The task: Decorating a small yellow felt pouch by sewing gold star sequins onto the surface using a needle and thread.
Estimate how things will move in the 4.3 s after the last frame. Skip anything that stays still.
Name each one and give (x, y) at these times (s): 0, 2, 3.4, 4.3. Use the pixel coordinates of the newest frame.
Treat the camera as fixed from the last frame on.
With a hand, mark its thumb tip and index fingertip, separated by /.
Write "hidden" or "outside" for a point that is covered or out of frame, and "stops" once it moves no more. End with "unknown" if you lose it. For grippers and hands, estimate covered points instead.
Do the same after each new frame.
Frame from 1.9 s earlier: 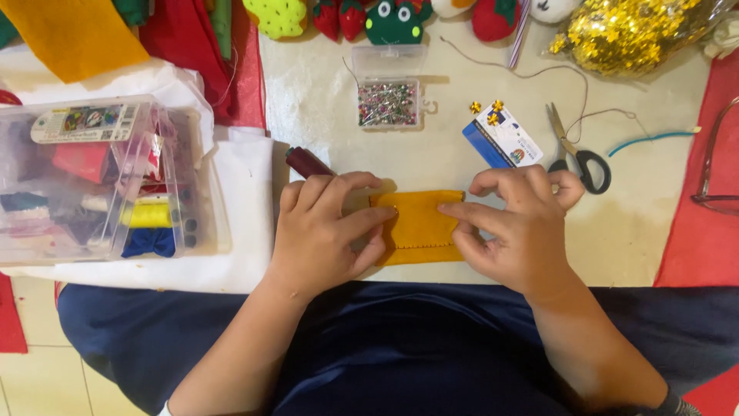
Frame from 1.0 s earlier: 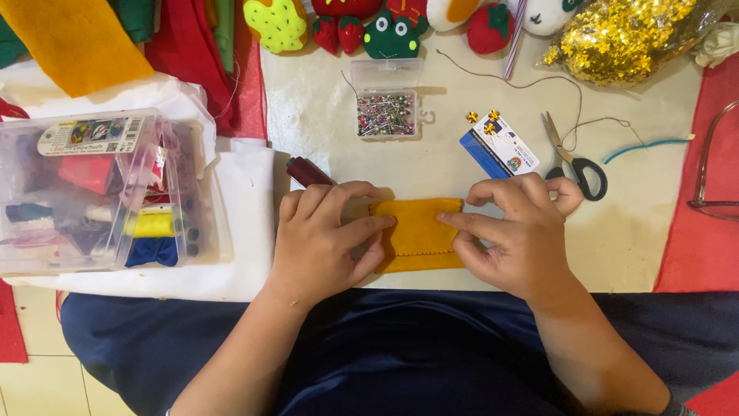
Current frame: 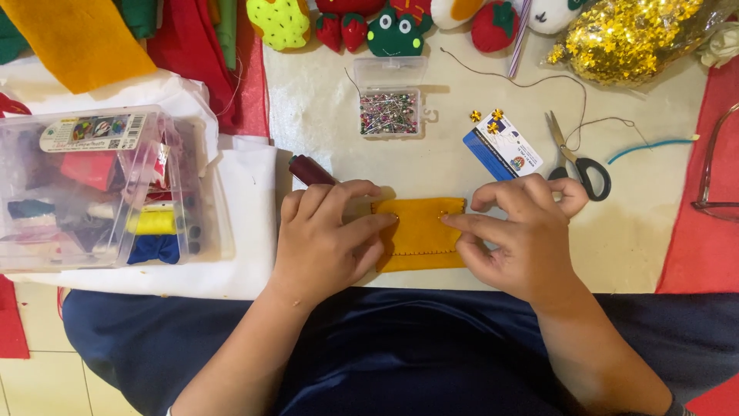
purple striped pen: (520, 35) (520, 35) (689, 216) (440, 209)
purple pen cap: hidden hidden (371, 270) (369, 221)
left hand: (378, 224)/(389, 220) outside (403, 278)/(373, 277) (398, 223)/(371, 229)
right hand: (471, 218)/(444, 223) (511, 171)/(512, 159) (622, 211)/(614, 207) (413, 205)/(407, 207)

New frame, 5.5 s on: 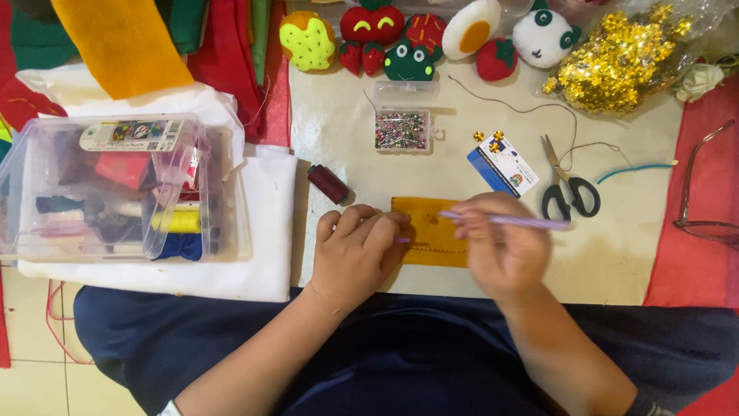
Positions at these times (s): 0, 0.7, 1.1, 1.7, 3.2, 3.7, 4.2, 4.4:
gold star sequin: (430, 217) (430, 217) (430, 217) (430, 217) (430, 217) (406, 199) (384, 183) (378, 178)
gold star sequin: (457, 222) (457, 222) (457, 222) (457, 222) hidden (457, 218) (467, 195) (470, 187)
purple striped pen: (508, 220) (528, 223) (509, 225) (516, 235) (493, 229) (500, 242) (525, 213) (512, 211)
purple pen cap: (402, 240) (453, 289) (452, 280) (432, 273) (445, 277) (425, 227) (369, 185) (365, 190)
left hand: (402, 230)/(391, 236) (453, 288)/(430, 282) (457, 288)/(430, 275) (433, 259)/(414, 270) (440, 269)/(426, 268) (421, 222)/(407, 234) (364, 180)/(354, 205) (364, 180)/(356, 206)
right hand: (470, 210)/(454, 213) (495, 216)/(486, 219) (477, 214)/(473, 218) (484, 215)/(489, 208) (461, 214)/(466, 220) (461, 221)/(468, 217) (486, 190)/(486, 197) (483, 189)/(481, 191)

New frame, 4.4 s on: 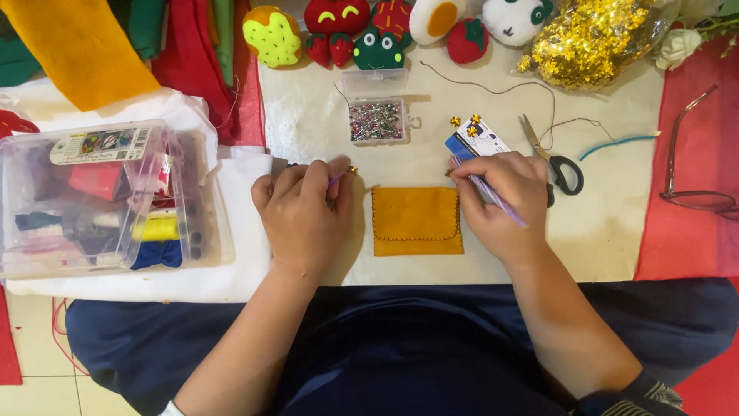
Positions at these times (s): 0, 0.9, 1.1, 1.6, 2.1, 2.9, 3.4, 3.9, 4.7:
purple striped pen: (491, 193) (481, 262) (473, 270) (644, 129) (596, 117) (618, 104) (669, 124) stops
purple pen cap: (333, 183) (413, 250) (410, 268) (639, 169) hidden hidden hidden (680, 137) (680, 137)
left hand: (341, 173)/(334, 200) (417, 254)/(422, 245) (417, 277)/(422, 267) (391, 226)/(389, 206) (380, 215)/(376, 188) (373, 210)/(371, 187) (374, 212)/(372, 188) (376, 218)/(373, 193) (381, 222)/(381, 201)
right hand: (462, 174)/(459, 176) (427, 256)/(421, 244) (419, 272)/(417, 262) (618, 169)/(623, 145) (606, 135)/(599, 123) (602, 127)/(606, 111) (608, 129)/(608, 112) outside (613, 140)/(610, 119)

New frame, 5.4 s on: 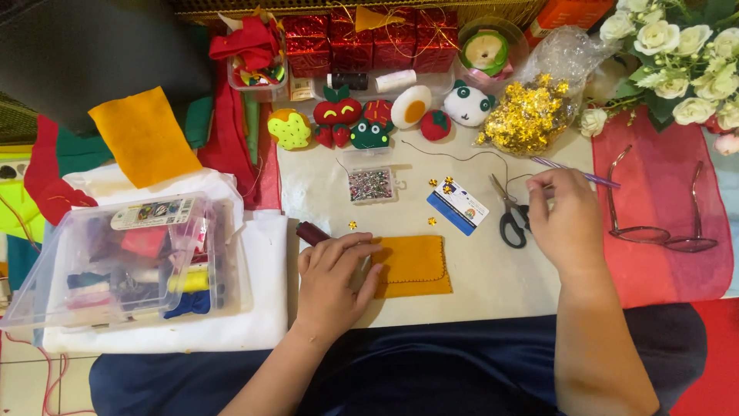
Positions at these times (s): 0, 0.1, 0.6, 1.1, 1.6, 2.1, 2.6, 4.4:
needle with dark thread: (493, 153) (493, 153) (524, 174) (495, 151) (492, 151) (433, 169) (580, 393) outside
left hand: (379, 266)/(378, 248) (380, 266)/(379, 248) (381, 265)/(380, 249) (380, 265)/(381, 250) (381, 268)/(382, 253) (482, 321)/(474, 259) (481, 362)/(491, 362) (354, 409)/(374, 412)
right hand: (532, 187)/(535, 185) (524, 180)/(527, 177) (429, 154)/(430, 143) (523, 169)/(521, 157) (563, 181)/(560, 176) (543, 311)/(571, 286) outside outside

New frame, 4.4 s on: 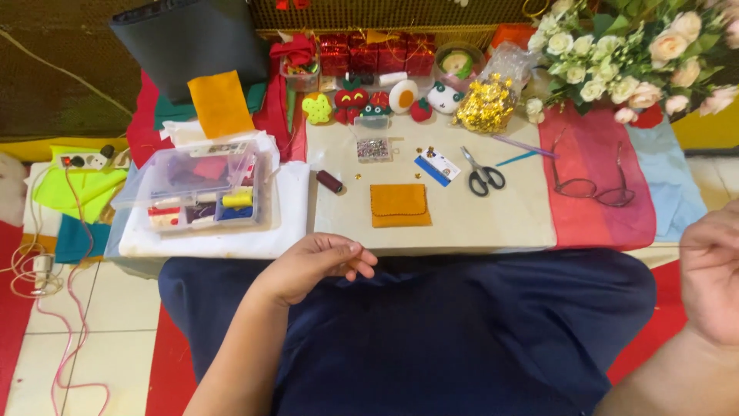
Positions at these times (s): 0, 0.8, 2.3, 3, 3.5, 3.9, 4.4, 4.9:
gold star sequin: (358, 176) (358, 176) hidden (483, 267) (485, 270) stops
needle with dark thread: (543, 246) (541, 281) hidden (507, 270) (503, 269) stops
left hand: (360, 248)/(374, 261) (366, 270)/(379, 285) (377, 166)/(375, 169) (478, 267)/(484, 254) (478, 269)/(480, 256) (475, 269)/(480, 254) (474, 270)/(480, 254) (479, 274)/(482, 258)

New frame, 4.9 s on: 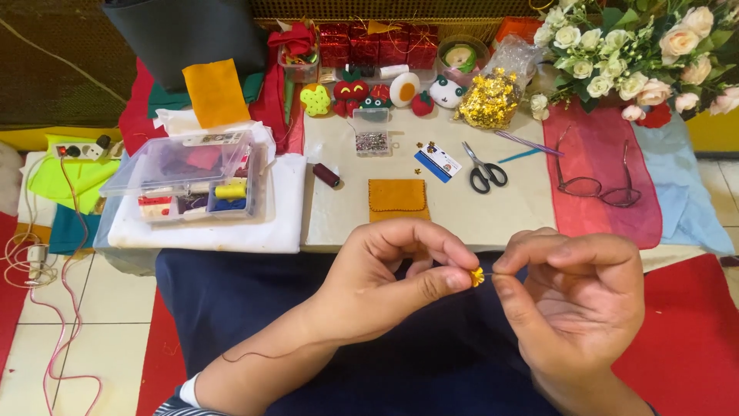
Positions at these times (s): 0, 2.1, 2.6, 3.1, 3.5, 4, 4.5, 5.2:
yellow felt pouch: (398, 200) (418, 195) (449, 293) (464, 264) (467, 271) (451, 290) (447, 292) (442, 279)
gold star sequin: (476, 276) hidden (499, 318) (515, 305) (506, 313) (495, 291) (493, 288) (491, 284)
needle with dark thread: (488, 274) hidden (496, 317) (509, 304) (500, 310) (482, 287) stops
left hand: (466, 280)/(469, 263) (403, 192)/(395, 169) (452, 271)/(407, 254) (464, 281)/(411, 217) (476, 296)/(482, 264) (470, 295)/(479, 271) (467, 295)/(479, 271) (464, 291)/(482, 270)

